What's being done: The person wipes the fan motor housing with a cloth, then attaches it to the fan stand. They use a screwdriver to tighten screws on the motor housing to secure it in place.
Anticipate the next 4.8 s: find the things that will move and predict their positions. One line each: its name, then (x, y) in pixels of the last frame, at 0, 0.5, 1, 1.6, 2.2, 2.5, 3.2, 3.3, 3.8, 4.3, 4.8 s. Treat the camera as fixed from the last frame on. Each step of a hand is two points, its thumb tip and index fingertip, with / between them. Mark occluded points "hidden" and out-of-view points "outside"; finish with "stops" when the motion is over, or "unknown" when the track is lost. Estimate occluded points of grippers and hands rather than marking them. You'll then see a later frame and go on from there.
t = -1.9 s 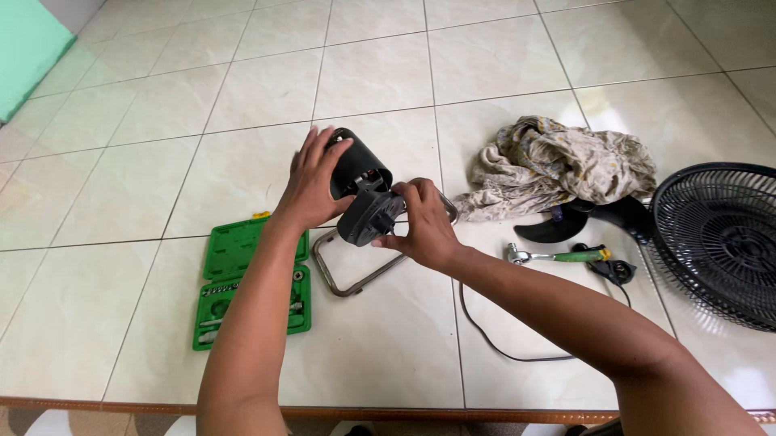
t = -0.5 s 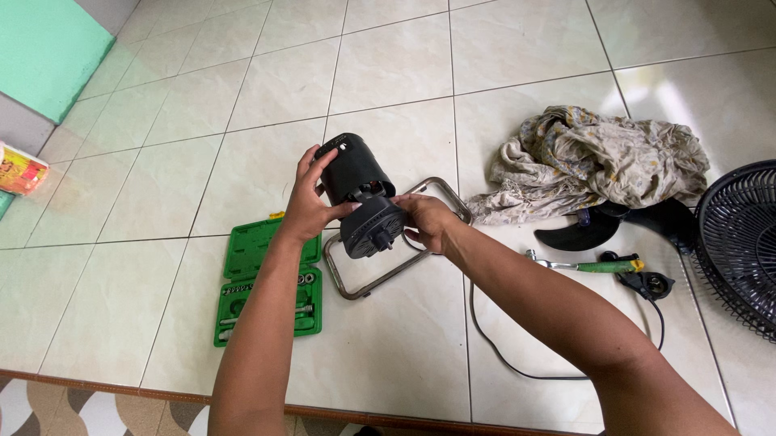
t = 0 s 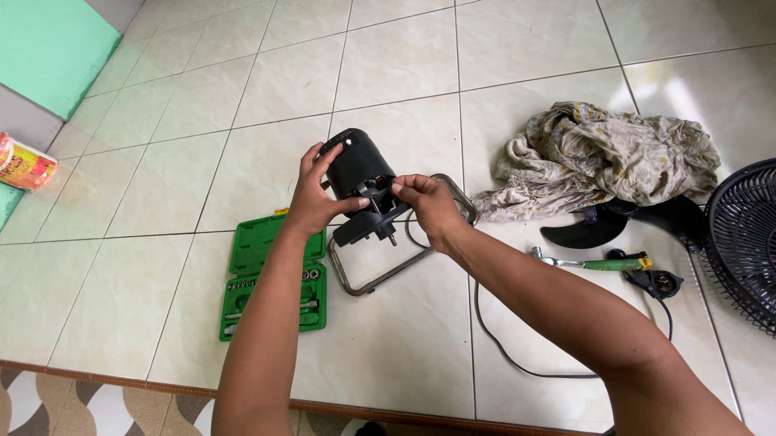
black fan motor housing on metal stand: (359, 165) (358, 166) (357, 164) (353, 163) (354, 165) (350, 162) (353, 167) (353, 164) (349, 165) (367, 175) (373, 184)
black vented motor cover: (372, 223) (374, 225) (381, 219) (381, 213) (374, 199) (374, 197) (374, 202) (373, 199) (370, 196) (371, 182) (375, 187)
left hand: (368, 208)/(341, 145) (363, 208)/(348, 148) (361, 203)/(345, 146) (354, 209)/(340, 146) (348, 203)/(333, 143) (341, 188)/(302, 138) (341, 166)/(333, 158) (340, 166)/(335, 160) (327, 185)/(356, 174) (332, 177)/(370, 177) (340, 182)/(386, 191)
right hand: (395, 187)/(391, 188) (400, 199)/(398, 196) (419, 190)/(407, 198) (406, 219)/(408, 205) (395, 200)/(404, 187) (395, 196)/(405, 182) (393, 197)/(405, 185) (393, 197)/(406, 186) (386, 196)/(388, 170) (391, 180)/(395, 164) (394, 183)/(402, 177)

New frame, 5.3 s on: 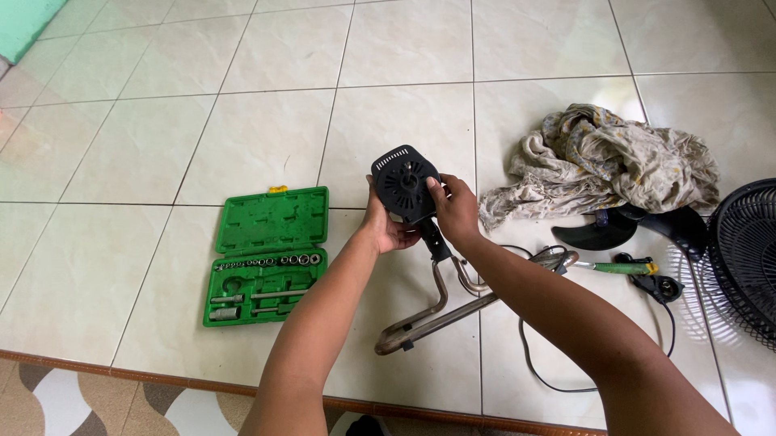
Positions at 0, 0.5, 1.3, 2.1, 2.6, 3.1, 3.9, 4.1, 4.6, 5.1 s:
black fan motor housing on metal stand: (406, 185) (402, 189) (406, 190) (408, 186) (411, 181) (413, 181) (424, 181) stops
black vented motor cover: (405, 182) (401, 184) (405, 184) (407, 183) (411, 179) (415, 181) (427, 185) stops
left hand: (365, 175)/(413, 198) (363, 183)/(404, 215) (399, 203)/(369, 160) (409, 201)/(386, 153) (408, 192)/(388, 152) (410, 185)/(393, 147) (422, 188)/(400, 140) (424, 191)/(402, 141) (424, 193)/(406, 140) (420, 187)/(397, 136)
right hand: (429, 179)/(437, 178) (424, 187)/(435, 182) (427, 191)/(433, 191) (420, 242)/(434, 200) (419, 237)/(439, 193) (425, 246)/(441, 242) (439, 246)/(438, 230) (437, 243)/(434, 225) (436, 245)/(433, 224) (435, 247)/(437, 238)

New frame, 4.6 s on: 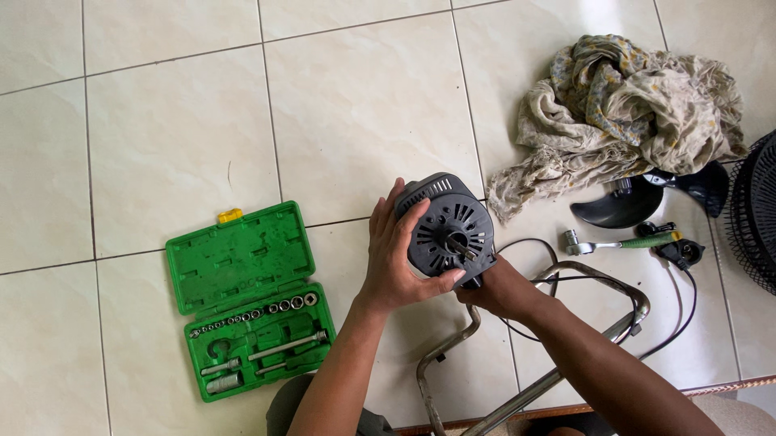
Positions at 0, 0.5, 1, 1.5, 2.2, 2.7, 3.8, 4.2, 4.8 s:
left hand: (459, 270)/(424, 200) (454, 267)/(413, 201) (448, 268)/(410, 204) (455, 264)/(403, 215) (449, 263)/(407, 201) (445, 264)/(406, 201) (450, 268)/(416, 204) (457, 280)/(422, 216) (468, 283)/(415, 223)

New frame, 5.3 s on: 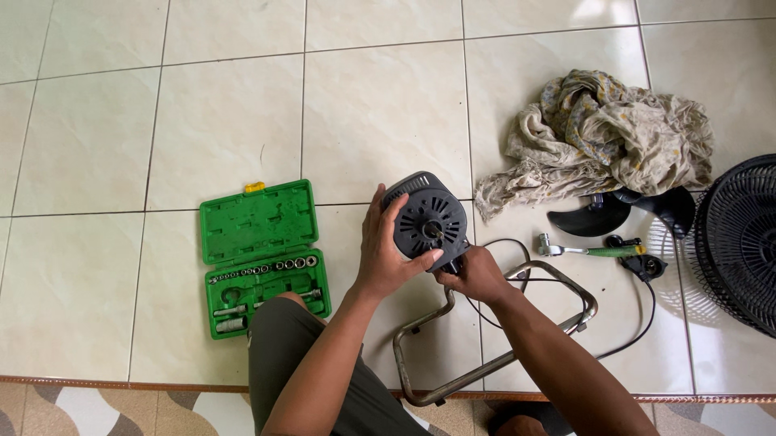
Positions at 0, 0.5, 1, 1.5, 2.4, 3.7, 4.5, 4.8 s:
black fan motor housing on metal stand: (427, 220) (424, 216) (422, 213) (410, 202) (407, 207) (425, 210) stops
black vented motor cover: (430, 225) (427, 221) (425, 218) (410, 199) (406, 202) (426, 209) stops
left hand: (439, 252)/(401, 192) (436, 248)/(398, 190) (430, 247)/(396, 185) (417, 231)/(384, 175) (414, 233)/(377, 175) (589, 202)/(590, 187) (708, 216)/(722, 203) (681, 267)/(686, 237)
right hand: (442, 276)/(446, 262) (438, 274)/(451, 263) (435, 271)/(449, 259) (424, 264)/(442, 248) (447, 283)/(460, 236) (612, 213)/(613, 190) outside outside

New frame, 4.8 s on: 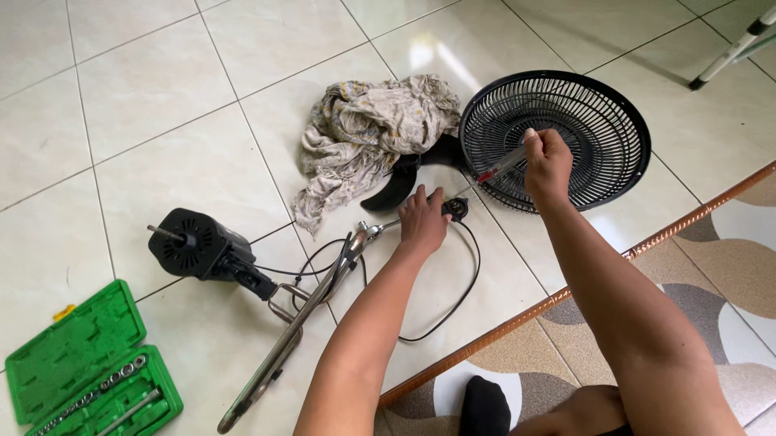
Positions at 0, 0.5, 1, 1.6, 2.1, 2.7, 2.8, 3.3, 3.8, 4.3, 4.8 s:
black fan motor housing on metal stand: (209, 249) (209, 249) (209, 249) (209, 249) (209, 249) (209, 249) (209, 249) (209, 249) (222, 249) (243, 279) (218, 315)
black vented motor cover: (186, 242) (186, 242) (186, 242) (186, 242) (186, 242) (186, 242) (186, 242) (186, 242) (207, 247) (232, 276) (204, 316)
screwdriver with clear and red handle: (500, 167) (503, 164) (504, 159) (502, 151) (478, 117) (326, 125) (298, 139) (222, 183) hidden hidden hidden
small screw: hidden hidden hidden hidden hidden (264, 150) (239, 164) hidden hidden hidden hidden
left hand: (449, 216)/(440, 191) (449, 203)/(447, 196) (456, 201)/(461, 200) (456, 194)/(455, 186) (420, 145)/(418, 146) (256, 153)/(257, 145) (227, 159)/(228, 151) (127, 207)/(132, 202) (172, 230)/(170, 225) (181, 275)/(184, 273) (193, 291)/(197, 286)
right hand: (529, 132)/(528, 146) (525, 131)/(528, 144) (518, 128)/(525, 138) (522, 118)/(530, 129) (531, 78)/(521, 101) (384, 88)/(378, 108) (351, 97)/(348, 114) (236, 158)/(256, 156) (253, 313)/(270, 281) (301, 274)/(289, 267) (257, 327)/(207, 265)

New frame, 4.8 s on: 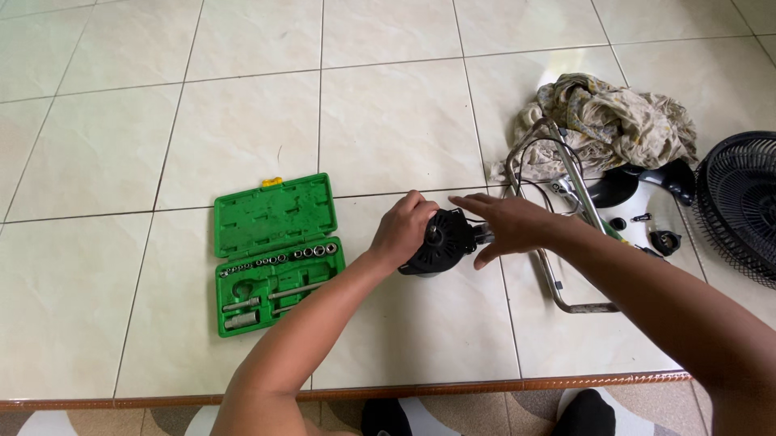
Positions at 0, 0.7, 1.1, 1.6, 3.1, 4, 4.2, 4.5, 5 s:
screwdriver with clear and red handle: hidden hidden hidden (511, 153) (489, 151) (490, 154) (481, 153) (475, 156) (462, 173)
small screw: hidden hidden hidden hidden (430, 180) (438, 190) (443, 200) (448, 203) (448, 216)
left hand: (431, 213)/(435, 209) (420, 216)/(429, 208) (419, 216)/(431, 209) (427, 215)/(430, 208) (425, 181)/(432, 179) (435, 197)/(436, 188) (441, 205)/(444, 197) (446, 208)/(450, 196) (437, 216)/(454, 205)
right hand: (481, 268)/(449, 195) (461, 261)/(451, 201) (484, 238)/(463, 188) (518, 126)/(524, 129) (533, 108)/(517, 121) (492, 136)/(516, 118) (474, 148)/(496, 119) (463, 161)/(479, 114) (451, 183)/(458, 141)

